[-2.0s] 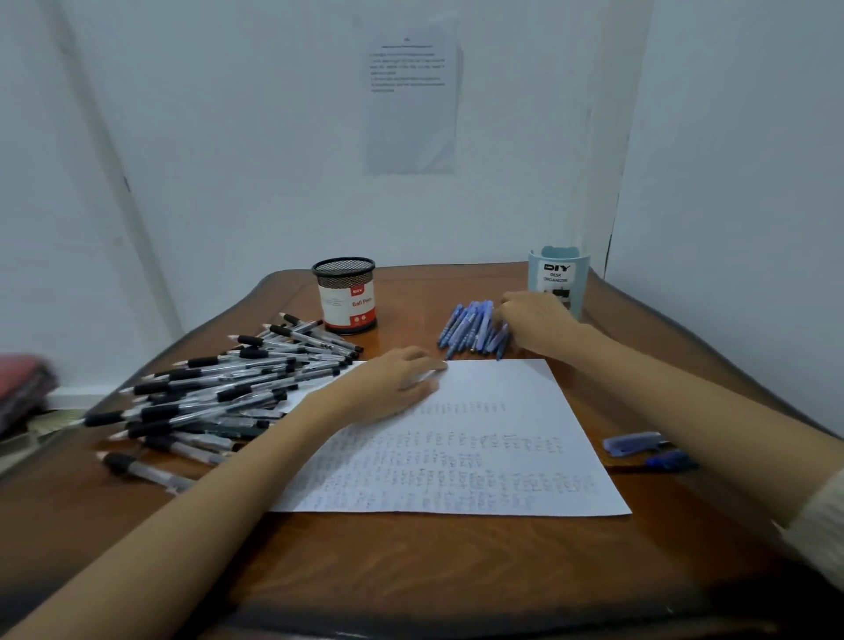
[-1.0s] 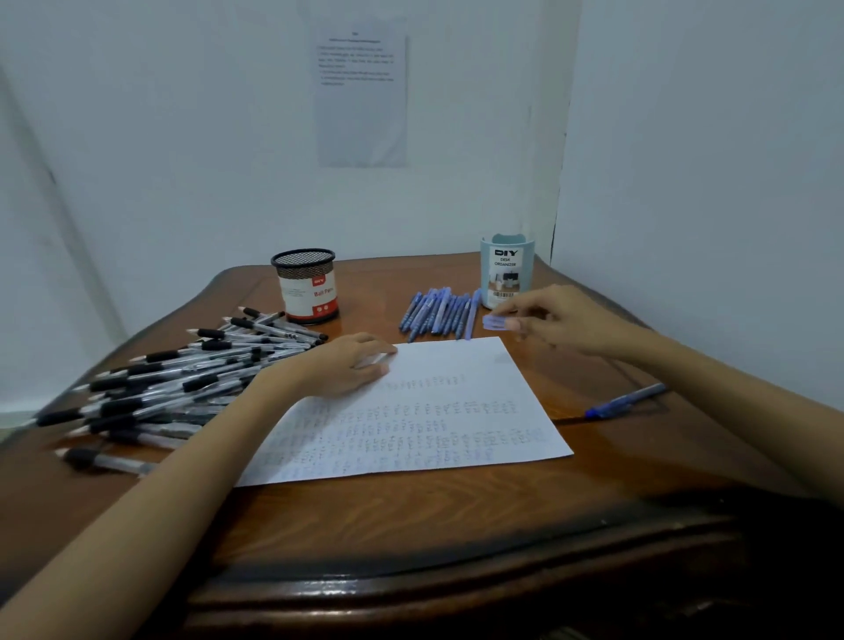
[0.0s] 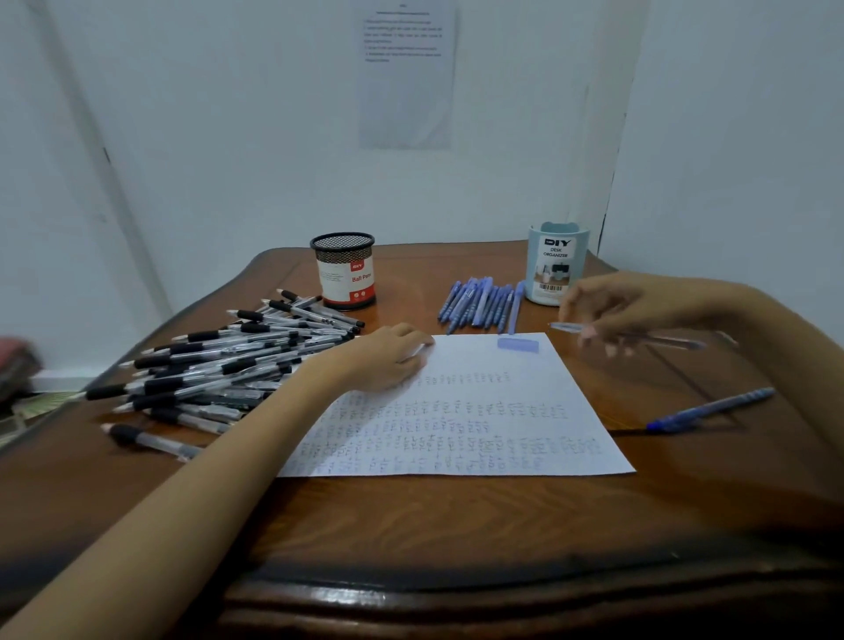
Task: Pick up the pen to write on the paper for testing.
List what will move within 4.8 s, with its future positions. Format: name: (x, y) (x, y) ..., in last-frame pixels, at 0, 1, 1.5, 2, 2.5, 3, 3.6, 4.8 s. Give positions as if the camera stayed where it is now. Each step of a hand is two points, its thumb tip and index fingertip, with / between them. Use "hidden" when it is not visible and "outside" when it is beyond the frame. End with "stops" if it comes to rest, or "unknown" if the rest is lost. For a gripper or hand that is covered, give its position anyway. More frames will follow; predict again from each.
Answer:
clear pen with light blue end: (626, 337) (528, 345) (529, 352) (530, 348) (529, 348) (534, 345) (612, 267) (594, 279)
light blue pen cap: (518, 344) (518, 344) (518, 344) (518, 344) (518, 344) (518, 344) (531, 341) (543, 309)
left hand: (428, 356)/(435, 339) (427, 356)/(434, 338) (426, 357)/(434, 339) (426, 357)/(435, 340) (426, 356)/(435, 339) (427, 355)/(435, 338) (500, 362)/(514, 330) (524, 301)/(539, 312)
right hand: (578, 334)/(559, 322) (476, 376)/(476, 382) (466, 379)/(505, 398) (470, 371)/(506, 394) (470, 371)/(506, 393) (475, 366)/(507, 388) (577, 268)/(575, 304) (542, 278)/(548, 290)

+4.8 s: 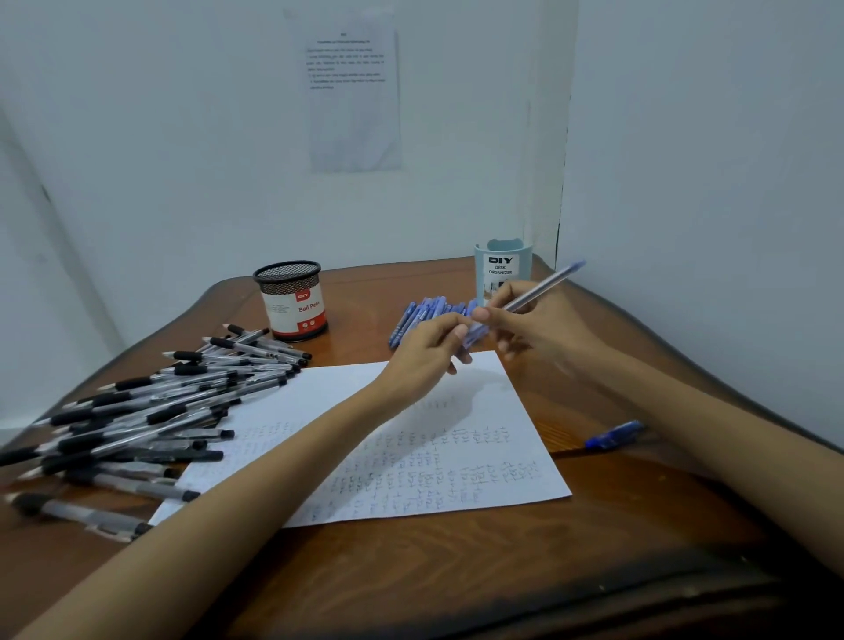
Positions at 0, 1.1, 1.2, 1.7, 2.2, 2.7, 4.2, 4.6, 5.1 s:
clear pen with light blue end: (524, 300) (459, 338) stops
light blue pen cap: (475, 334) hidden hidden (468, 316) (468, 316) (468, 316) hidden hidden hidden
blue retractable pen: (622, 434) (622, 434) (622, 434) (622, 434) (618, 414) (500, 341) (425, 380) stops
left hand: (463, 324)/(479, 334) (405, 384)/(412, 363) (397, 384)/(407, 366) (397, 388)/(409, 368) (398, 386)/(406, 372) (396, 390)/(406, 371) (388, 389)/(403, 373) stops
right hand: (474, 302)/(484, 312) (442, 311)/(441, 301) (441, 322)/(436, 301) (512, 367)/(506, 368) (585, 389)/(582, 378) (489, 282)/(487, 250) (406, 403)/(448, 420) (412, 404)/(451, 418) (414, 402)/(448, 418)

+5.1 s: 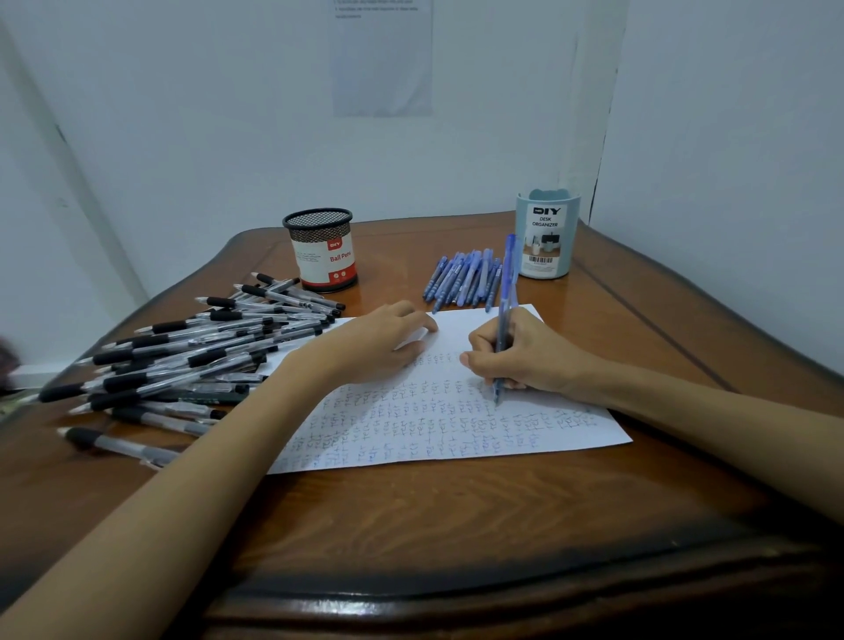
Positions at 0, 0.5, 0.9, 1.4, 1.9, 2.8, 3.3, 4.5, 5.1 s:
blue retractable pen: (505, 318) (508, 311) (507, 306) (522, 298) (524, 303) (479, 258) (488, 290) (509, 281) (509, 281)
clear pen with black grip: hidden hidden hidden hidden hidden hidden hidden (426, 298) (486, 317)
left hand: (428, 340)/(442, 327) (428, 339)/(441, 323) (428, 341)/(441, 325) (424, 339)/(429, 322) (424, 340)/(427, 322) (423, 337)/(427, 318) (404, 327)/(409, 314) (184, 331)/(189, 309) (251, 345)/(269, 325)
right hand: (459, 354)/(497, 370) (457, 345)/(494, 367) (457, 343)/(496, 360) (484, 278)/(481, 291) (495, 268)/(520, 312) (462, 267)/(484, 273) (458, 246)/(466, 236) (408, 251)/(406, 237) (453, 286)/(458, 270)

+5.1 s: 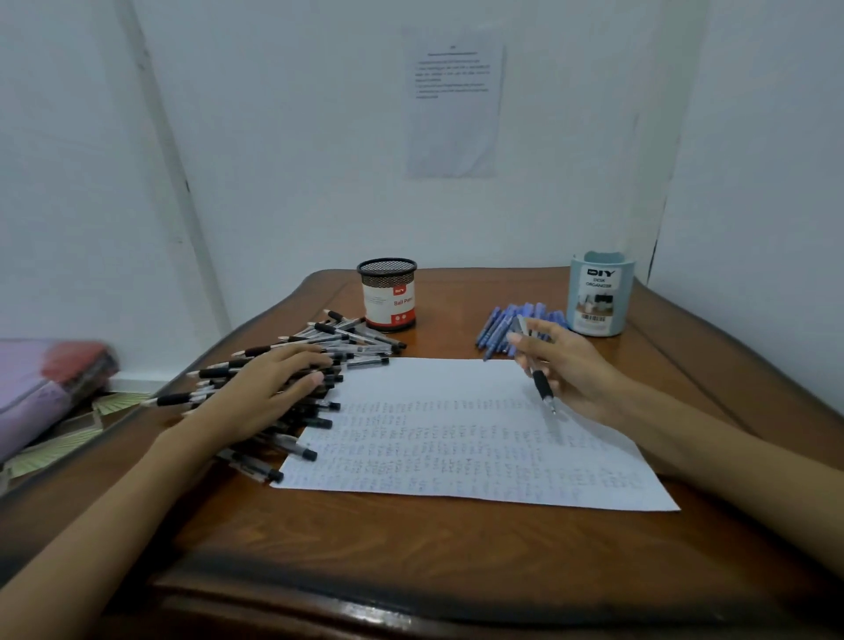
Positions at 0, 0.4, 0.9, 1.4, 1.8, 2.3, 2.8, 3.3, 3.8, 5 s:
clear pen with black grip: (537, 368) (528, 386) (622, 353) (600, 359) stops
white paper sheet with handwriting: (464, 428) (463, 432) (472, 451) stops
left hand: (327, 374)/(339, 358) (350, 382)/(367, 367) (474, 414)/(493, 383) (463, 402)/(493, 385) (463, 401)/(494, 385) (469, 398)/(496, 384) (467, 400)/(497, 385) (467, 398)/(497, 385) (464, 403)/(495, 383) (452, 394)/(467, 374)
right hand: (506, 337)/(512, 322) (488, 378)/(499, 386) (546, 364)/(577, 387) (542, 381)/(574, 402) (545, 385)/(576, 404) (546, 384)/(576, 403) (546, 379)/(577, 399) (545, 374)/(577, 397) (546, 380)/(577, 399) (571, 334)/(552, 345)

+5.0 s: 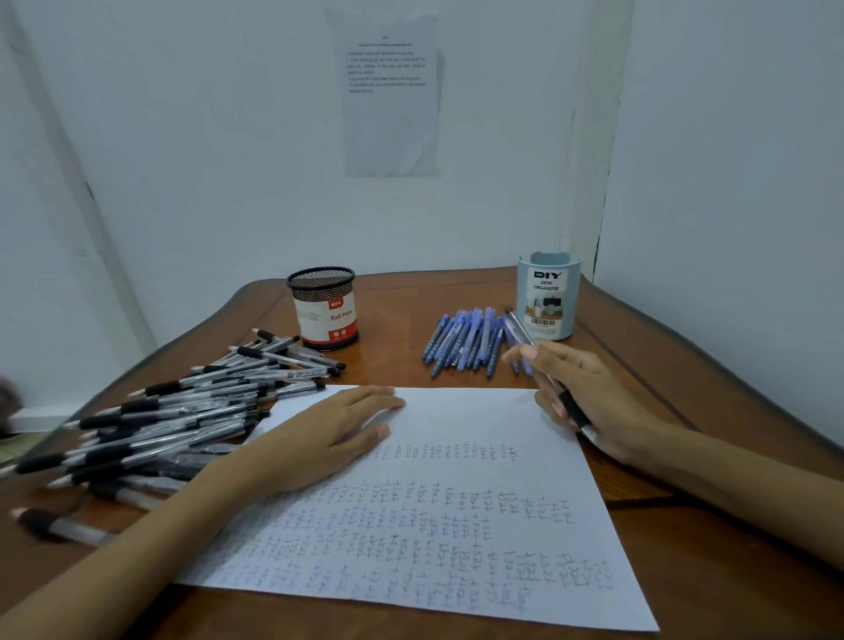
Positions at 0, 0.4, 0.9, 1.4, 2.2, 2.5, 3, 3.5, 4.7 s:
clear pen with black grip: (550, 373) (609, 373) (624, 398) stops
clear pen with black grip: hidden hidden hidden hidden (395, 300) (556, 375) (549, 393) (550, 356) (544, 377)
left hand: (391, 428)/(412, 396) (388, 429)/(409, 397) (382, 425)/(400, 398) (341, 403)/(348, 384) (315, 406)/(323, 370) (405, 450)/(424, 410) (412, 468)/(437, 427) stops
right hand: (520, 347)/(500, 360) (567, 350)/(569, 344) (586, 363)/(601, 345) (380, 344)/(375, 341) (409, 259)/(408, 271) (541, 321)/(543, 298) (524, 343)/(513, 330) (530, 342)/(502, 342) (495, 401)/(531, 414)

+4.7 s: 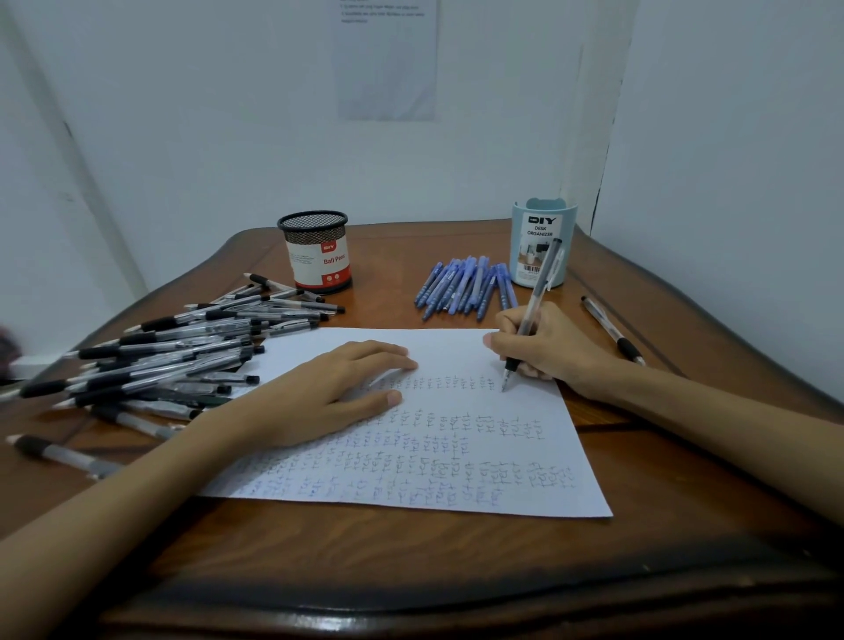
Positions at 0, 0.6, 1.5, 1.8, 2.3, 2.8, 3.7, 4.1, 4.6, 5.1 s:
clear pen with black grip: (531, 314) (533, 310) (534, 301) (535, 305) (531, 311) (544, 297) (584, 346) (574, 333) stops
clear pen with black grip: hidden hidden hidden hidden hidden (298, 305) (298, 305) (298, 305) (222, 329) (393, 268)
left hand: (402, 393)/(426, 361) (398, 393)/(423, 363) (400, 393)/(424, 362) (402, 394)/(426, 361) (400, 394)/(424, 362) (401, 394)/(426, 363) (398, 388)/(419, 359) (244, 312)/(250, 287) (147, 347)/(152, 322) (240, 323)/(250, 290)
right hand: (483, 339)/(516, 349) (486, 332)/(516, 343) (504, 264)/(518, 323) (514, 272)/(497, 288) (493, 290)/(489, 296) (522, 266)/(506, 293) (532, 298)/(534, 270) (330, 307)/(324, 296) (265, 328)/(269, 320) (411, 215)/(407, 217)

